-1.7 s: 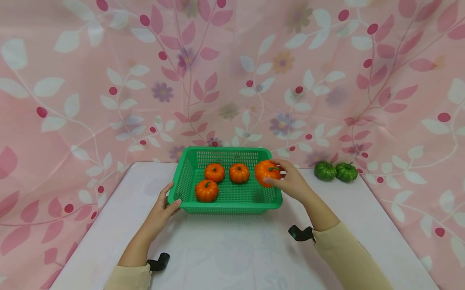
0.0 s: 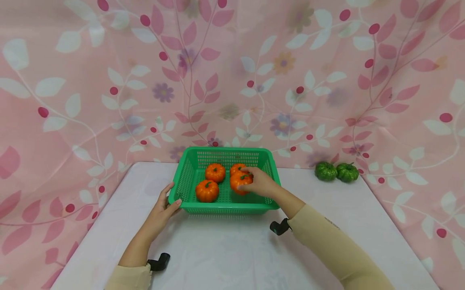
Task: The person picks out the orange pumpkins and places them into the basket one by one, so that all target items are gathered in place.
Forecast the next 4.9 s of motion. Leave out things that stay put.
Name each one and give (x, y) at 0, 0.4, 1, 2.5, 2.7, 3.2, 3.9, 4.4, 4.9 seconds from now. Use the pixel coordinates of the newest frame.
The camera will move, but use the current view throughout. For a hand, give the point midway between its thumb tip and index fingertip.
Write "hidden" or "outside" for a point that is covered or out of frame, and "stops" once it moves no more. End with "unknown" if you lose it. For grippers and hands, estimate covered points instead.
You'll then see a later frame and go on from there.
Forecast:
small orange pumpkin: (242, 183) (243, 186) (239, 187) (239, 191) stops

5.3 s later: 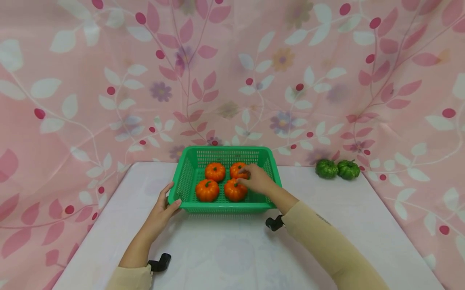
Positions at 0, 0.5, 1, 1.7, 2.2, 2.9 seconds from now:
right hand: (236, 179) (244, 173) (262, 171) (298, 176) (319, 180) (349, 185)

